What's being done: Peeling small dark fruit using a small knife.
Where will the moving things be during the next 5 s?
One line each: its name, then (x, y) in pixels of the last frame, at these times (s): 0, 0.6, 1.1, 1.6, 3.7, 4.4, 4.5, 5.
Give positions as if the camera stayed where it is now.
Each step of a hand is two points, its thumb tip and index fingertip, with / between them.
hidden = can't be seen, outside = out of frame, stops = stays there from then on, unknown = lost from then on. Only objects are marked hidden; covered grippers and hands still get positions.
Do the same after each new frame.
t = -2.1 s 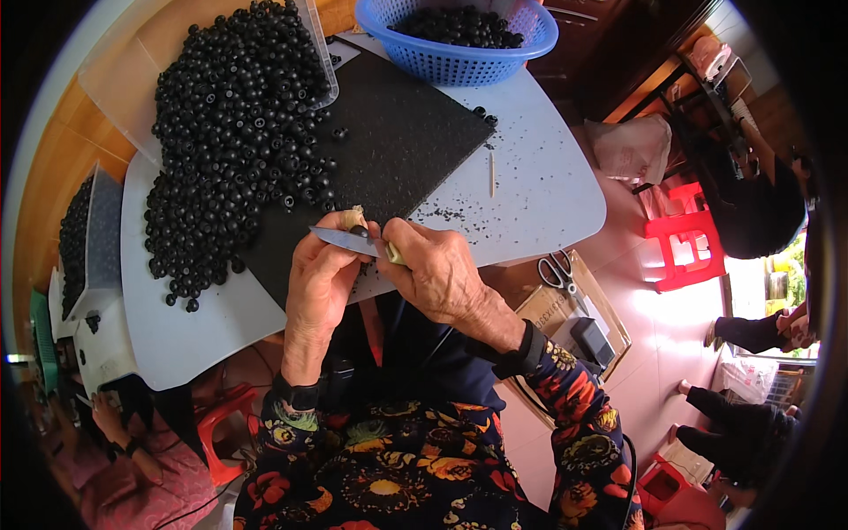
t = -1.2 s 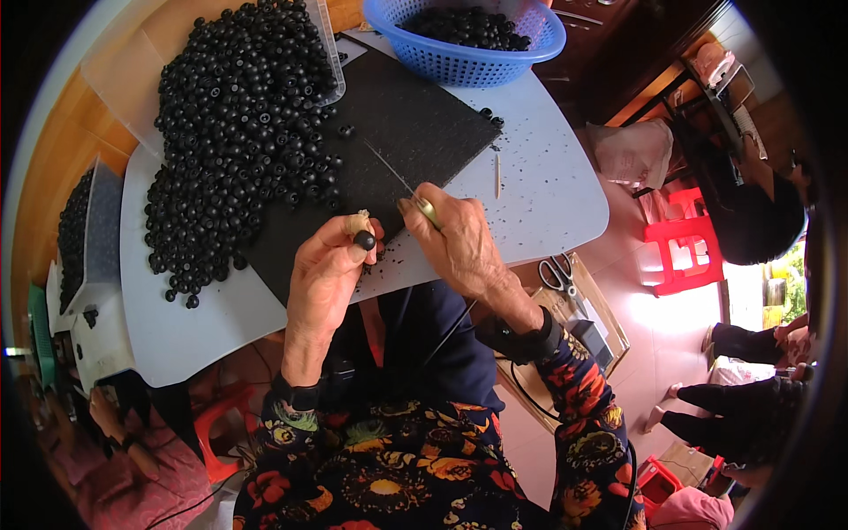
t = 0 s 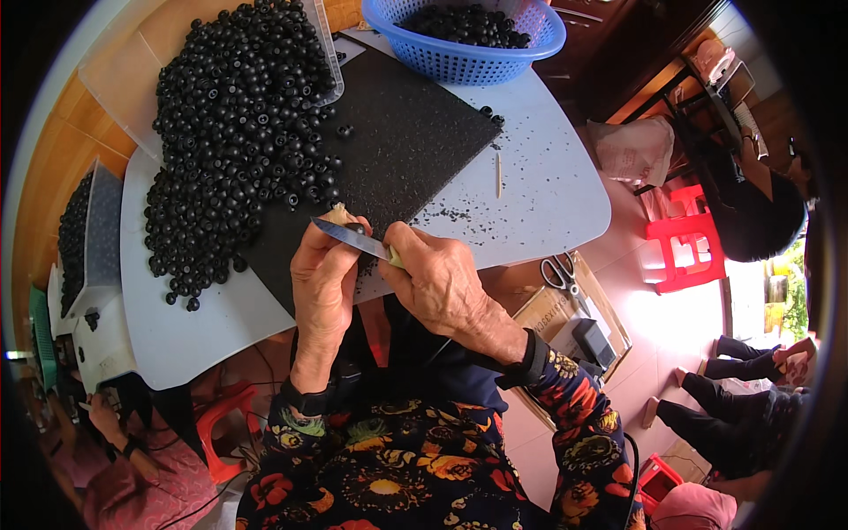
small knife with pale green handle: (370, 245) (385, 235) (369, 243) (397, 204) (413, 192) (372, 247) stops
left hand: (351, 241)/(348, 214) (357, 246)/(356, 225) (353, 238)/(348, 221) (357, 243)/(355, 217) (360, 241)/(370, 217) stops
right hand: (387, 264)/(400, 254) (389, 251)/(408, 244) (384, 259)/(397, 250) (385, 228)/(393, 234) (383, 218)/(380, 230) (390, 264)/(397, 246) stops

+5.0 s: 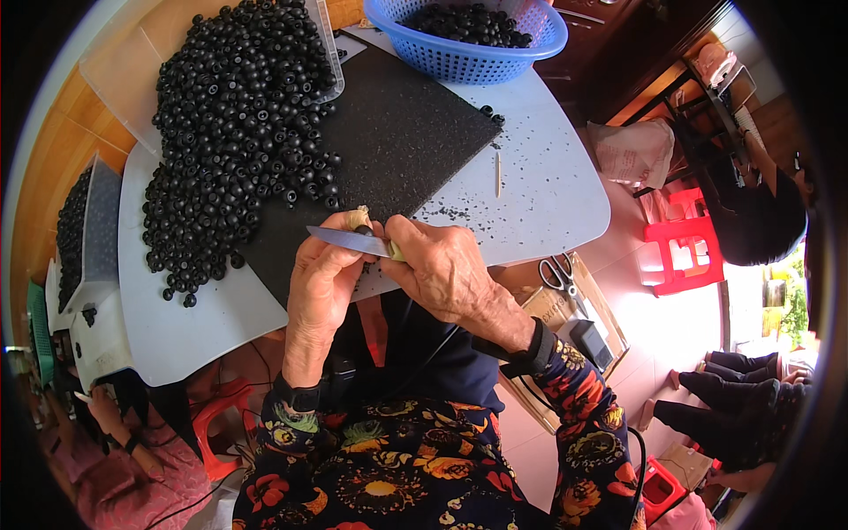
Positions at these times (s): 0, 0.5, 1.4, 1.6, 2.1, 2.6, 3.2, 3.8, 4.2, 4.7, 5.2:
small knife with pale green handle: (368, 245) (420, 186) (409, 199) (406, 200) (376, 234) (389, 208) (372, 230) (393, 210) (381, 212) (389, 201) (356, 139)
left hand: (353, 244)/(365, 217) (359, 256)/(375, 238) (373, 242)/(382, 218) (369, 240)/(379, 217) (353, 235)/(364, 216) (360, 245)/(372, 222) (355, 232)/(367, 211) (350, 243)/(367, 228) (359, 249)/(366, 219) (360, 249)/(371, 220) (297, 234)/(313, 228)
right hand: (387, 262)/(392, 240) (427, 202)/(441, 204) (394, 224)/(394, 247) (397, 227)/(396, 245) (386, 253)/(395, 237) (394, 226)/(411, 218) (384, 252)/(389, 231) (396, 225)/(407, 223) (362, 229)/(371, 248) (380, 231)/(391, 222) (344, 161)/(347, 142)

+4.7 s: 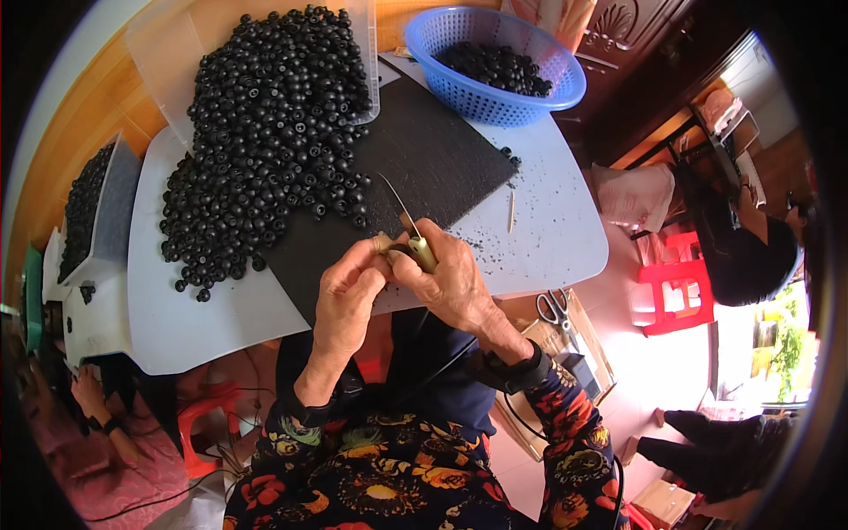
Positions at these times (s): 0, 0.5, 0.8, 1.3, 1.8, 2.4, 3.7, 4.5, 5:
small knife with pale green handle: (411, 225) (388, 165) (342, 215) (420, 209) (436, 223) (399, 257) (382, 264) (379, 262) (442, 219)
small dark round fruit: hidden hidden hidden (378, 238) (383, 249) hidden (376, 251) (374, 249) (384, 267)
left hand: (380, 266)/(393, 241) (322, 246)/(338, 242) (333, 245)/(348, 242) (366, 241)/(370, 225) (383, 259)/(382, 234) (371, 255)/(383, 235) (366, 262)/(381, 237) (365, 260)/(378, 237) (382, 278)/(393, 257)
right hand: (401, 252)/(410, 245) (375, 184)/(380, 166) (368, 231)/(364, 214) (387, 246)/(381, 231) (398, 252)/(393, 250) (406, 274)/(426, 266) (391, 281)/(405, 267) (396, 278)/(409, 269) (426, 235)/(430, 245)

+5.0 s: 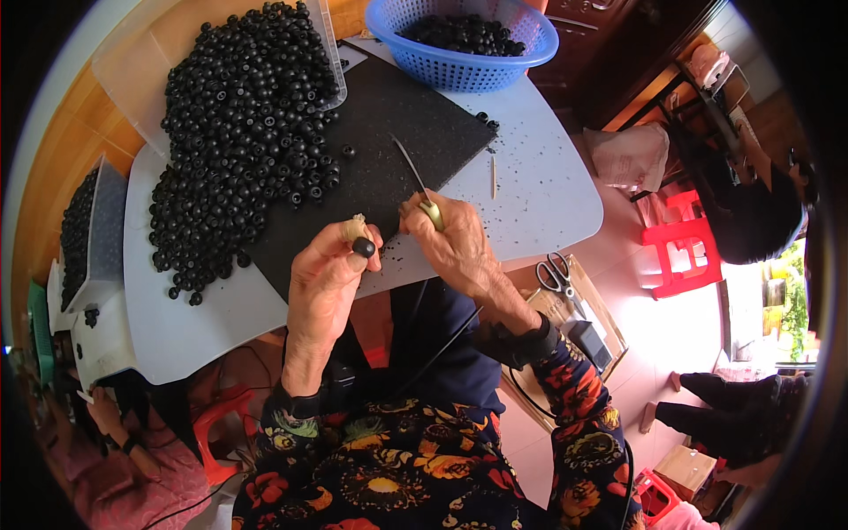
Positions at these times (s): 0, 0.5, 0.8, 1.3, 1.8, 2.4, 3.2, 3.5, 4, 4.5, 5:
small knife with pale green handle: (423, 192) (373, 232) (368, 237) (368, 236) (400, 199) (369, 233) (379, 193) (403, 199) (419, 200) (403, 190) (352, 136)
small dark round fruit: (363, 246) (358, 227) (361, 225) (361, 225) (352, 234) (355, 222) (352, 242) (357, 239) (385, 238) (372, 217) hidden
left hand: (362, 258)/(372, 235) (356, 233)/(363, 218) (353, 234)/(360, 219) (354, 237)/(364, 219) (350, 245)/(359, 219) (351, 230)/(354, 214) (354, 252)/(356, 224) (356, 251)/(359, 222) (379, 242)/(387, 218) (347, 224)/(363, 206) (346, 229)/(360, 222)
right hand: (407, 210)/(413, 220) (383, 254)/(399, 246) (380, 259)/(395, 247) (380, 259)/(395, 247) (400, 222)/(405, 227) (379, 254)/(396, 248) (385, 216)/(399, 223) (386, 223)/(390, 238) (397, 222)/(398, 250) (390, 219)/(391, 204) (355, 159)/(356, 137)

